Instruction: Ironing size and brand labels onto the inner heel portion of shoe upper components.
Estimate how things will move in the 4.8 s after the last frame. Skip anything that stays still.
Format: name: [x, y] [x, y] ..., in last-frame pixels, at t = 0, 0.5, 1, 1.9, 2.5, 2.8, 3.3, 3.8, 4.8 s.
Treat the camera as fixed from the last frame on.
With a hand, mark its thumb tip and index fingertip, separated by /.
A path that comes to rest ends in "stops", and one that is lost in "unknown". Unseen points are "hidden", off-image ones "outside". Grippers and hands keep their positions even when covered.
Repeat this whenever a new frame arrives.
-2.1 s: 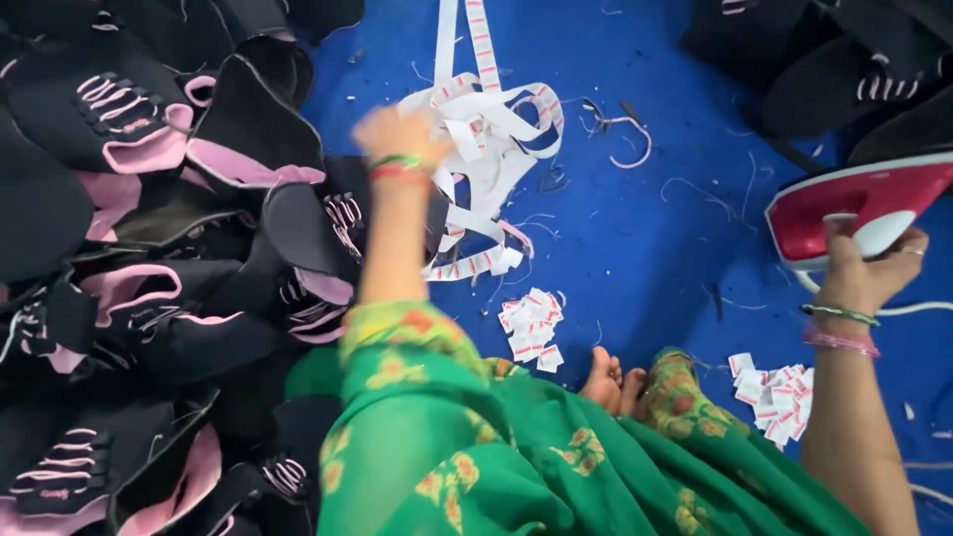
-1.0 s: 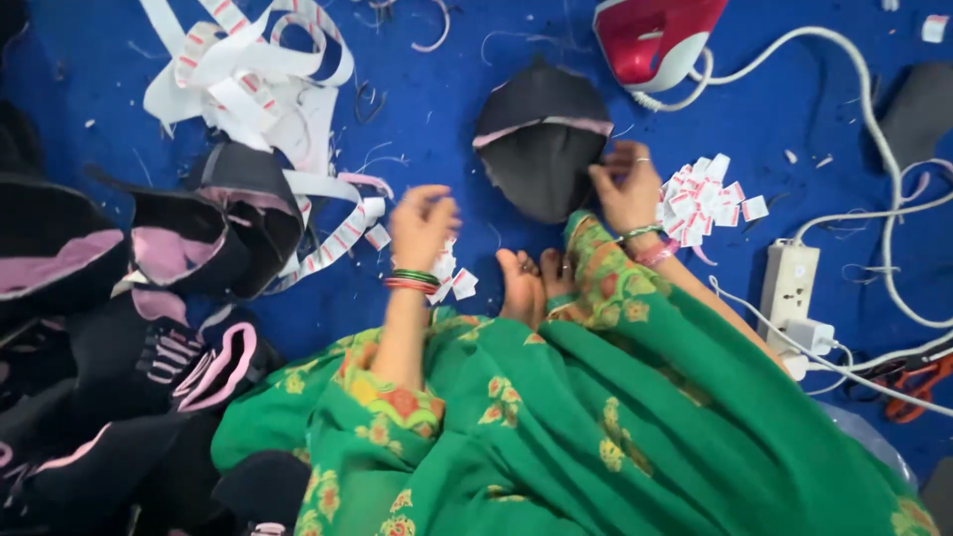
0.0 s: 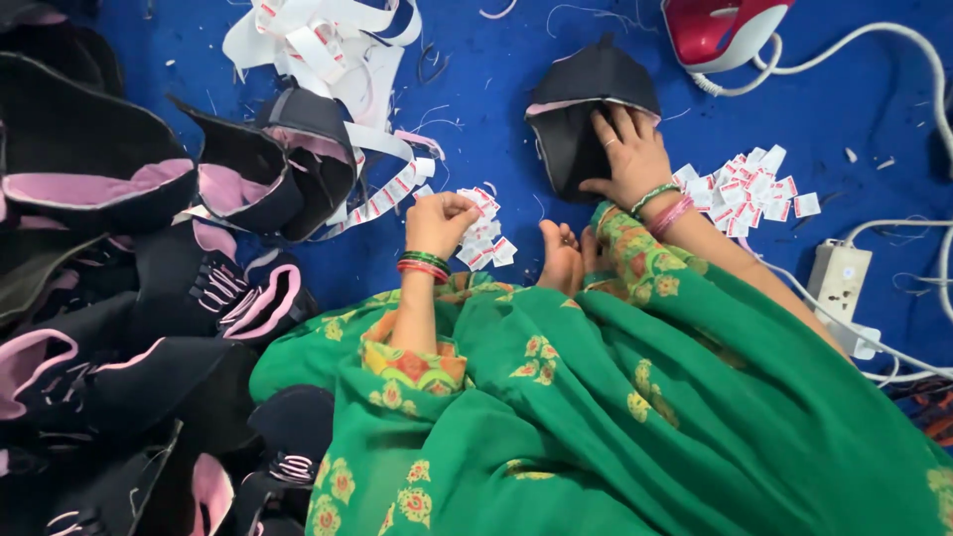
red and white electric iron: [722, 30] [722, 30] [722, 30] [722, 30] [722, 30] [722, 30] [730, 107] [677, 126] [662, 159]
small white and red label: [474, 213] [592, 120] [603, 88] [604, 86] [603, 92] [605, 87] [608, 94] [605, 96] [599, 100]
left hand: [475, 213]/[468, 209] [578, 119]/[581, 105] [597, 85]/[593, 78] [590, 128]/[599, 87] [587, 140]/[597, 95] [589, 139]/[600, 90] [596, 138]/[605, 95] [598, 136]/[604, 94] [578, 150]/[561, 100]
right hand: [586, 191]/[595, 112] [592, 190]/[610, 103] [596, 188]/[630, 86] [604, 179]/[612, 88] [607, 174]/[614, 94] [704, 105]/[758, 90] [722, 105]/[769, 66] [628, 124]/[655, 83] [638, 120]/[664, 93]

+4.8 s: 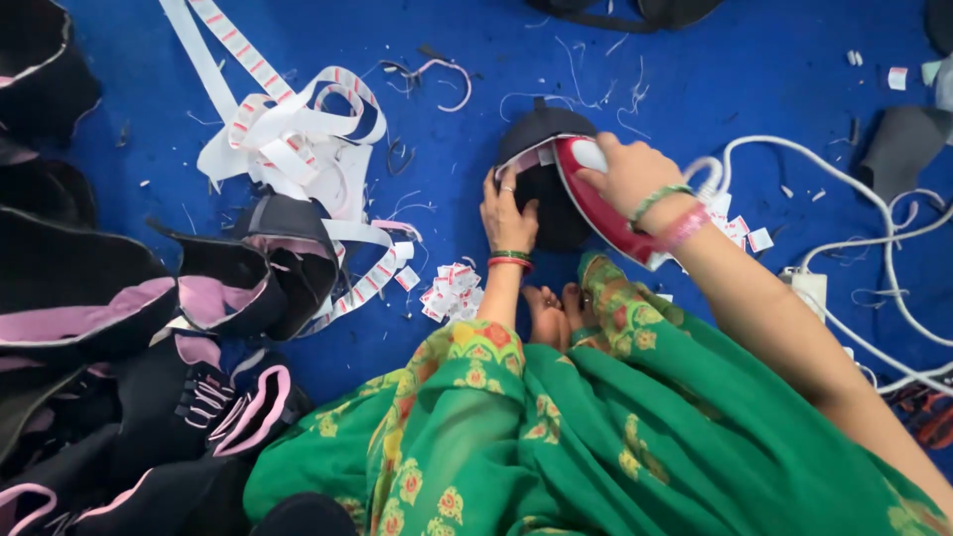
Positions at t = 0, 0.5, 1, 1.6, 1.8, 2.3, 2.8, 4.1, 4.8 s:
red and white electric iron: [614, 197] [602, 181] [592, 182] [611, 177] [621, 178] [592, 178] [589, 175] [669, 55] [675, 69]
black shoe upper with pink lining: [220, 283] [220, 283] [220, 283] [220, 283] [220, 283] [220, 283] [220, 283] [176, 265] [544, 169]
left hand: [534, 201]/[510, 160] [536, 198]/[509, 156] [537, 199]/[509, 155] [536, 196]/[509, 151] [536, 197]/[510, 154] [521, 196]/[522, 149] [523, 196]/[519, 152] [191, 244]/[192, 243] [528, 200]/[497, 183]
right hand: [580, 171]/[600, 143] [572, 171]/[580, 140] [557, 172]/[565, 138] [570, 199]/[575, 158] [577, 205]/[580, 158] [564, 164]/[584, 137] [557, 159]/[577, 134] [662, 90]/[677, 56] [605, 192]/[608, 187]

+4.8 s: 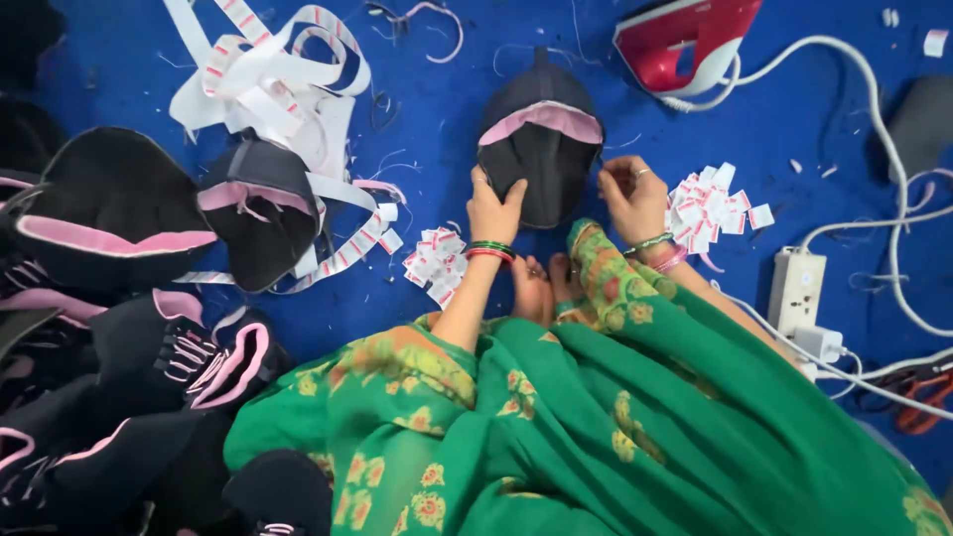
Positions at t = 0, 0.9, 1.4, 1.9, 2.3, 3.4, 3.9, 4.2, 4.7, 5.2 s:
red and white electric iron: [685, 45] [685, 45] [685, 45] [685, 45] [685, 45] [689, 53] [642, 178] [604, 134] [596, 149] [609, 163]
black shoe upper with pink lining: [539, 146] [539, 145] [556, 138] [545, 131] [540, 134] [540, 131] [535, 126] [547, 122] [542, 126] [545, 131]
small white and red label: hidden [450, 238] [555, 99] [551, 103] [544, 106] [538, 114] [533, 108] [536, 108] [540, 109] [545, 110]
left hand: [520, 178]/[488, 159] [455, 235]/[447, 234] [534, 93]/[541, 89] [532, 108]/[536, 100] [522, 136]/[537, 106] [530, 155]/[529, 110] [525, 156]/[527, 102] [530, 156]/[533, 102] [527, 157]/[532, 104] [508, 156]/[519, 106]
right hand: [601, 175]/[605, 169] [545, 197]/[534, 137] [549, 191]/[545, 138] [546, 190]/[550, 116] [547, 187]/[548, 112] [660, 96]/[716, 76] [633, 159]/[652, 117] [568, 131]/[570, 92] [569, 133]/[583, 95] [584, 137]/[593, 101]

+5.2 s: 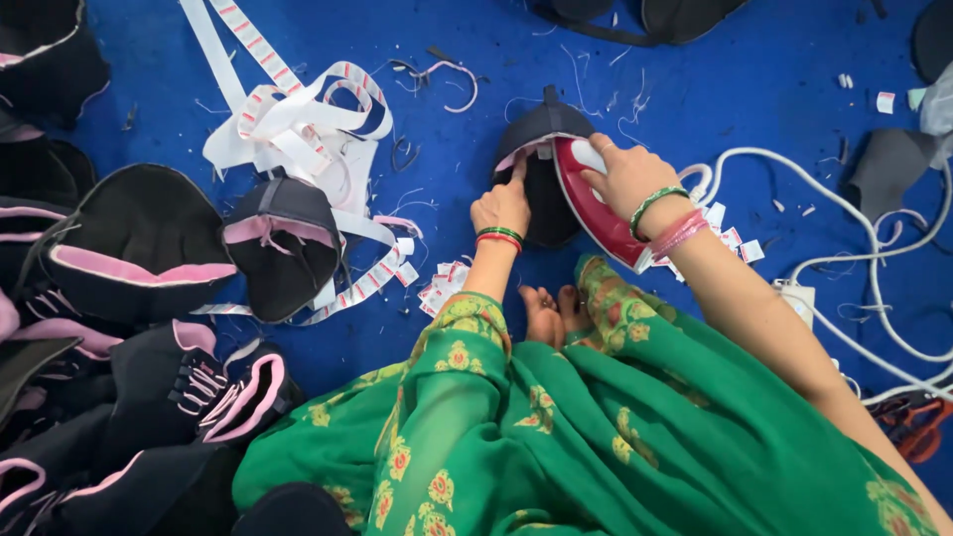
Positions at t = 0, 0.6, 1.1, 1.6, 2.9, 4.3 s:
red and white electric iron: [608, 198] [586, 188] [613, 192] [593, 186] [607, 211] [657, 103]
black shoe upper with pink lining: [281, 246] [281, 246] [281, 246] [281, 246] [281, 246] [504, 167]
left hand: [512, 193]/[521, 148] [524, 195]/[517, 167] [523, 196]/[505, 149] [526, 199]/[508, 148] [523, 196]/[517, 145] [498, 129]/[511, 97]
right hand: [583, 174]/[590, 142] [563, 176]/[567, 148] [581, 172]/[591, 139] [561, 177]/[563, 145] [581, 198]/[579, 166] [627, 206]/[630, 197]

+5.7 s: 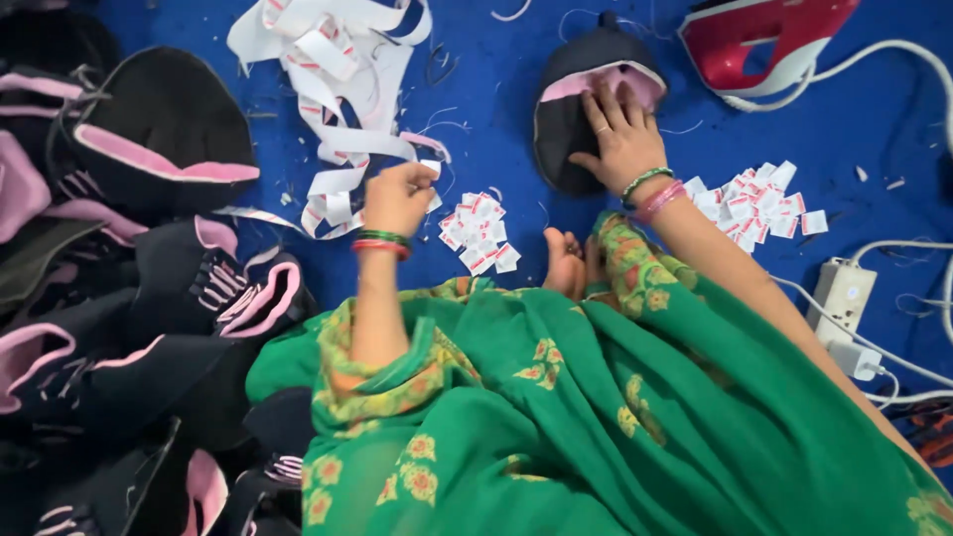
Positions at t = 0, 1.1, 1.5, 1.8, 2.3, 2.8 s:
black shoe upper with pink lining: [596, 107] [619, 120] stops
small white and red label: [430, 173] [620, 95] stops
left hand: [415, 181]/[423, 170] [617, 81]/[621, 76] [617, 85]/[618, 82] [601, 118]/[617, 91] [597, 132]/[610, 97] [599, 130]/[612, 92]
right hand: [576, 162]/[588, 93] [605, 188]/[626, 116] [606, 184]/[632, 101] [608, 184]/[627, 100] [608, 176]/[625, 89] [699, 146]/[733, 130]

